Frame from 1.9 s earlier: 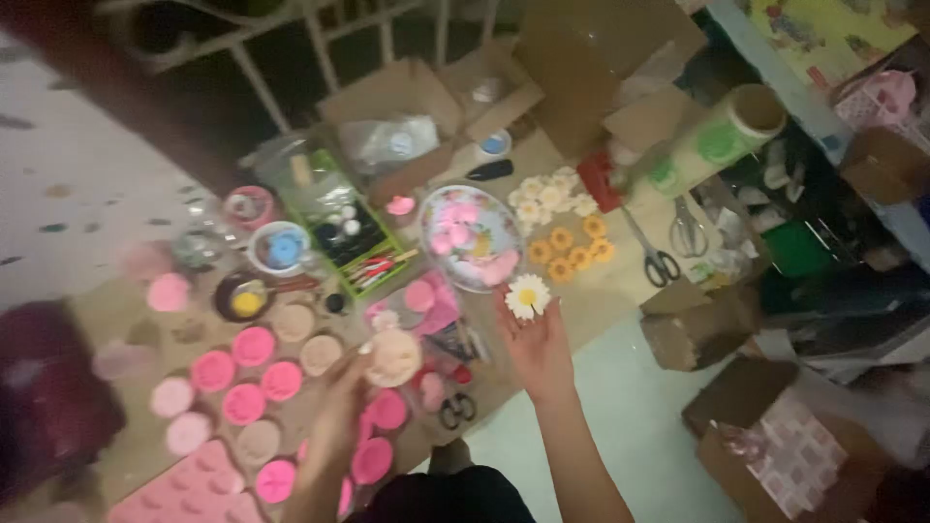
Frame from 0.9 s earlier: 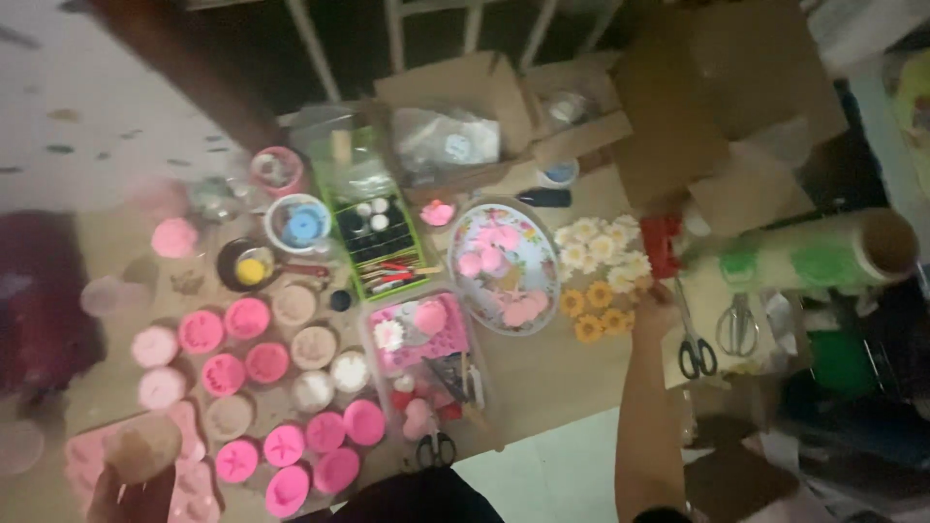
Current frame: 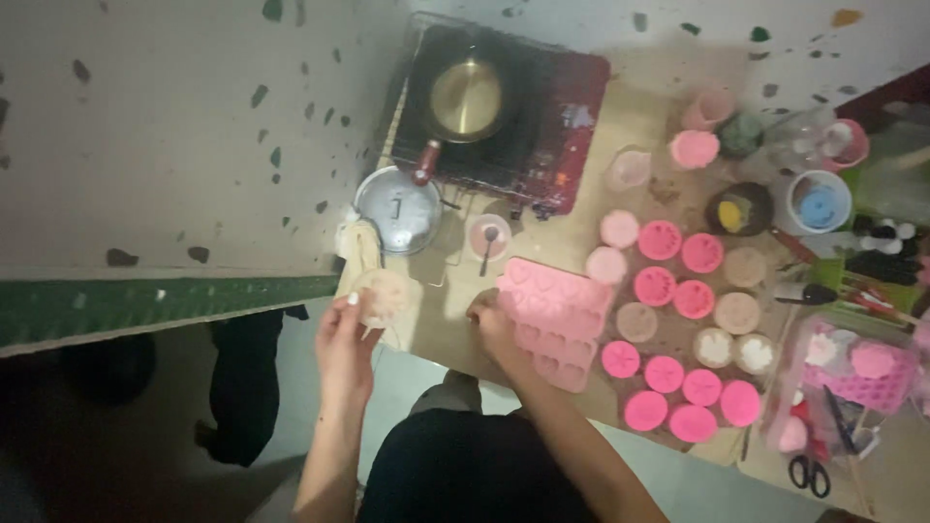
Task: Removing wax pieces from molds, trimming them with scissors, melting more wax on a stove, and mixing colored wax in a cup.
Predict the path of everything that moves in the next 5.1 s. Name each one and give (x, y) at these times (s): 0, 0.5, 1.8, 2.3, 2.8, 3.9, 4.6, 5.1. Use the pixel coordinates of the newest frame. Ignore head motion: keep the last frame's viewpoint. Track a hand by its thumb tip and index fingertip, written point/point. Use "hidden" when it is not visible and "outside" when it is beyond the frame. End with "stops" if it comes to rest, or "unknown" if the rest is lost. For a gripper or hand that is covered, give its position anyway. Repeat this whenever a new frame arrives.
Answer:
round beige silicone mold: (381, 296) (371, 300) (676, 352) (680, 366) (680, 377) (711, 400) (688, 387) (628, 355)
left hand: (350, 300)/(355, 298) (345, 301)/(355, 300) (647, 345)/(657, 328) (660, 364)/(666, 352) (662, 367)/(658, 358) (694, 399)/(688, 386) (691, 390)/(678, 369) (602, 334)/(600, 326)
right hand: (473, 321)/(469, 314) (462, 314)/(460, 308) (682, 381)/(758, 385) (678, 386)/(747, 399) (682, 396)/(745, 383) (706, 439)/(727, 429) (687, 415)/(706, 413) (626, 380)/(640, 375)

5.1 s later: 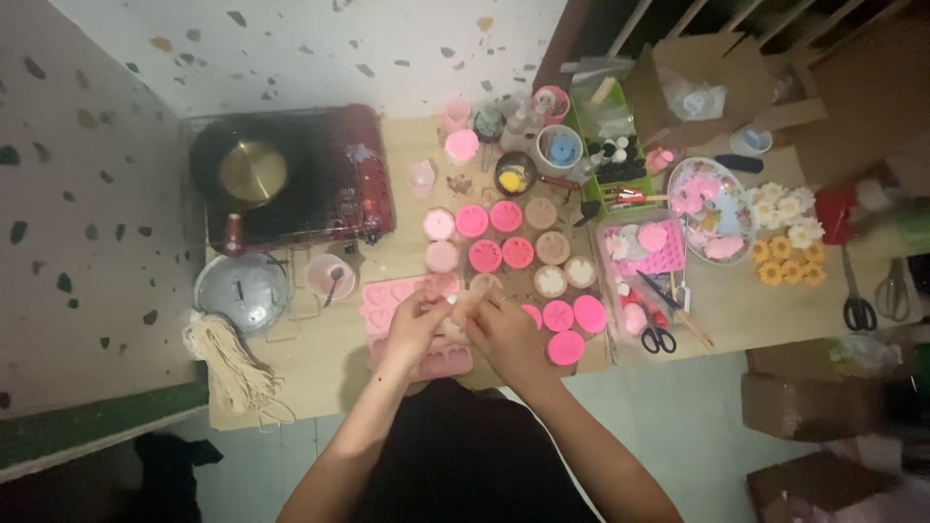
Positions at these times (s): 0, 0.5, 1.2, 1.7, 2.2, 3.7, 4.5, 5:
round beige silicone mold: (468, 307) (513, 297) (513, 276) (513, 276) hidden hidden hidden hidden
round beige silicone mold: (549, 280) (549, 280) (545, 266) (546, 266) (532, 259) (481, 301) (486, 276) (496, 269)
white wax daisy: (549, 280) (549, 280) (547, 272) (545, 266) (531, 259) (480, 299) (484, 276) (496, 269)
left hand: (448, 303)/(448, 299) (498, 308)/(497, 305) (481, 324)/(480, 299) (494, 294)/(483, 283) (532, 260)/(531, 256) (480, 308)/(482, 288) (489, 287)/(503, 258) (492, 263)/(504, 247)
right hand: (466, 323)/(474, 314) (526, 297)/(530, 285) (528, 273)/(530, 260) (539, 284)/(558, 254) (545, 272)/(543, 269) (493, 271)/(509, 285) (525, 282)/(505, 275) (517, 280)/(516, 275)

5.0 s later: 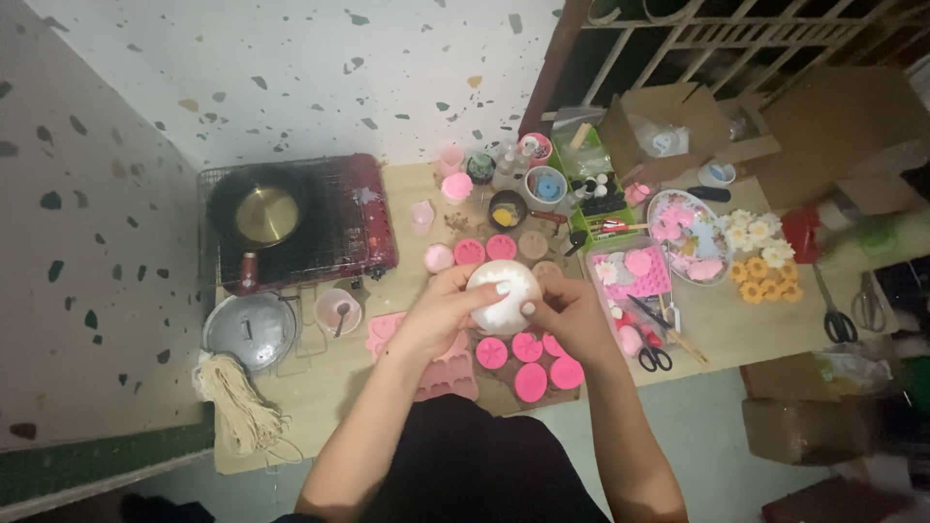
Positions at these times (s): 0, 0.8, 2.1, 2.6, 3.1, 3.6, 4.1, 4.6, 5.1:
round beige silicone mold: (503, 296) (509, 305) (506, 302) (509, 294) (518, 319) (628, 332) (651, 298) (543, 299) (355, 355)
white wax daisy: (503, 296) (510, 306) (506, 304) (508, 295) (520, 315) (658, 322) (823, 250) (762, 238) (779, 230)
left hand: (499, 291)/(509, 276) (500, 294)/(515, 282) (498, 287)/(509, 282) (496, 282)/(505, 281) (499, 296)/(513, 303) (600, 309)/(602, 314) (639, 292)/(635, 296) (548, 347)/(544, 344) (341, 371)/(337, 357)
right hand: (523, 306)/(521, 303) (542, 318)/(526, 314) (520, 336)/(515, 317) (493, 328)/(546, 279) (495, 341)/(569, 291) (624, 344)/(668, 307) (825, 265)/(796, 248) (760, 246)/(756, 251) (693, 252)/(696, 241)

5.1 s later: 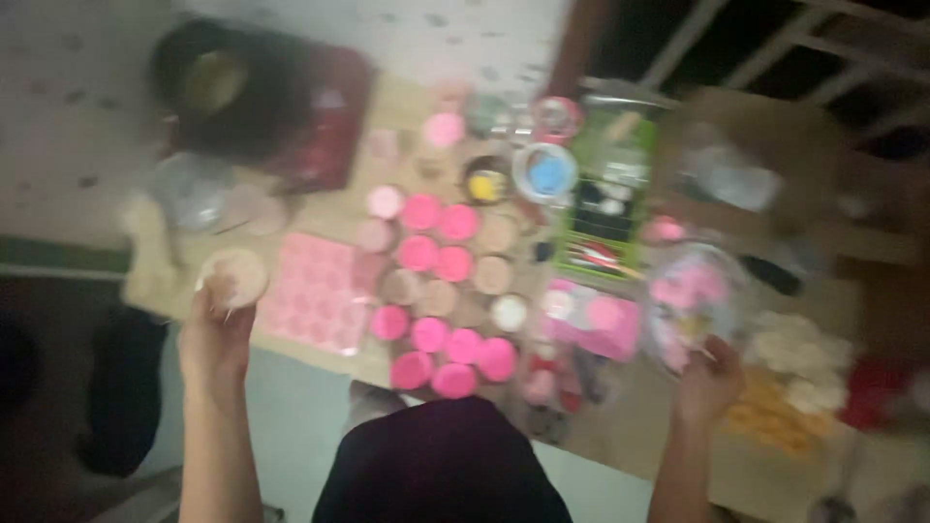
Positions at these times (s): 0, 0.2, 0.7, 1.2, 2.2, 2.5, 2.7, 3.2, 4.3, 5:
round beige silicone mold: (232, 278) (164, 276) (166, 295) (212, 284) (302, 286) (303, 286) (301, 294) (342, 308) (377, 302) (457, 325)
left hand: (201, 288)/(215, 271) (131, 281)/(152, 273) (124, 296)/(146, 292) (166, 281)/(188, 279) (262, 288)/(279, 273) (255, 301)/(269, 284) (257, 315)/(270, 294) (275, 300)/(296, 273) (358, 323)/(369, 290) (430, 320)/(443, 312)
right hand: (695, 350)/(708, 341) (489, 311)/(493, 298) (299, 329)/(301, 324) (306, 300)/(309, 295) (253, 321)/(249, 304) (261, 321)/(256, 306) (262, 321)/(256, 304) (311, 317)/(316, 298) (361, 321)/(367, 315) (454, 336)/(466, 329)

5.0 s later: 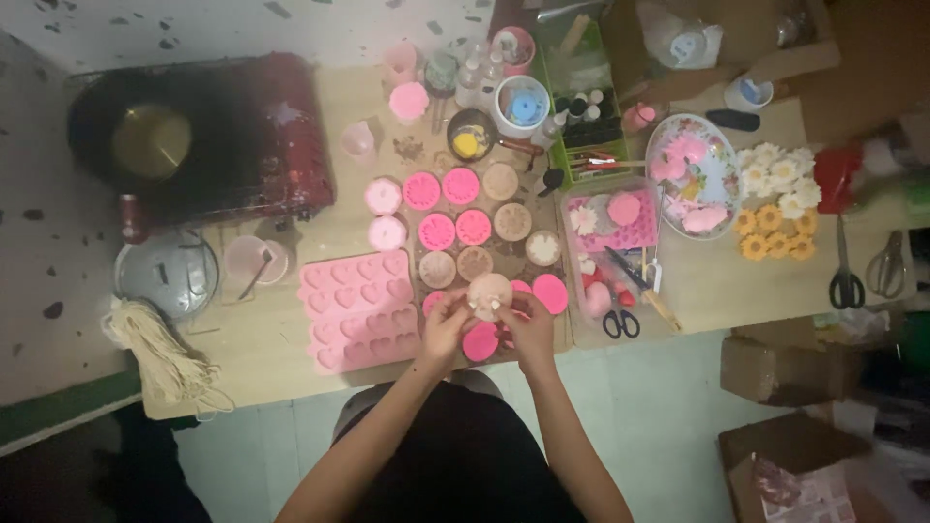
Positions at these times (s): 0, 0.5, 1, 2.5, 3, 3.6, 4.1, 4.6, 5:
round beige silicone mold: (490, 296) (508, 251) stops
round beige silicone mold: (543, 248) (543, 248) (543, 248) (543, 248) (541, 235) (525, 283) (514, 279) (523, 273) (521, 293)
white wax daisy: (543, 248) (543, 248) (543, 248) (543, 248) (537, 233) (529, 286) (516, 284) (525, 280) (523, 299)
left hand: (467, 303)/(472, 291) (423, 349)/(427, 337) (388, 373)/(393, 363) (498, 250)/(493, 243) (488, 262)/(485, 244) (509, 291)/(511, 277) (519, 281)/(520, 263) (524, 275)/(534, 266) (532, 312)/(539, 286)
right hand: (501, 307)/(505, 296) (525, 245)/(523, 238) (520, 242)/(519, 237) (507, 254)/(514, 254) (532, 248)/(547, 219) (542, 319)/(552, 256) (537, 300)/(532, 299) (546, 302)/(536, 290) (550, 308)/(542, 303)

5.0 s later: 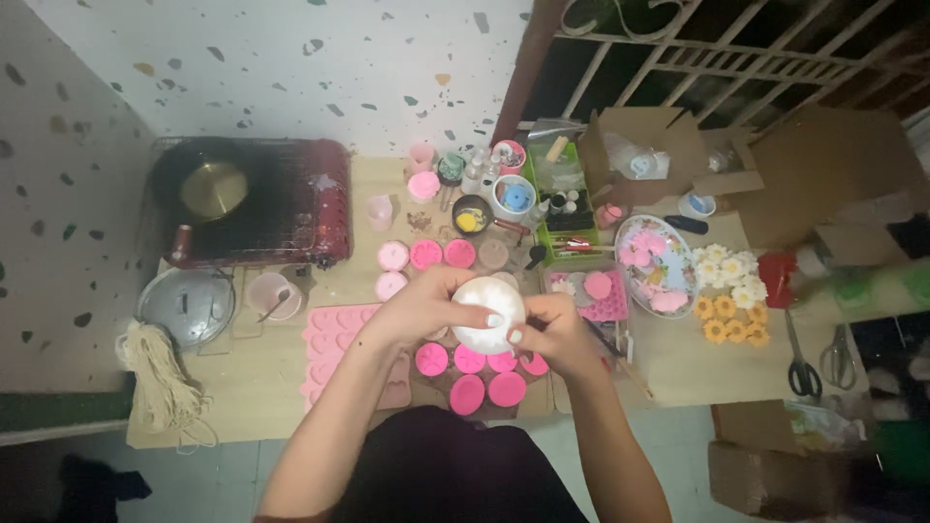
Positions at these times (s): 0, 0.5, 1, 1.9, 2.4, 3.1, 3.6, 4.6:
round beige silicone mold: (487, 314) (489, 315) (490, 331) (507, 272) (509, 299) (511, 299) (508, 292) (519, 297)
white wax daisy: (487, 315) (488, 316) (490, 334) (507, 276) (505, 299) (508, 299) (506, 292) (516, 298)
left hand: (491, 321)/(501, 305) (492, 328)/(502, 310) (489, 345)/(501, 325) (506, 278)/(507, 260) (500, 298)/(514, 287) (502, 285)/(518, 276) (503, 283)/(513, 275) (508, 284)/(519, 280)
right hand: (511, 330)/(507, 331) (510, 335)/(506, 322) (523, 340)/(512, 333) (546, 272)/(529, 276) (542, 301)/(518, 290) (537, 312)/(520, 305) (524, 312)/(518, 304) (546, 314)/(526, 302)

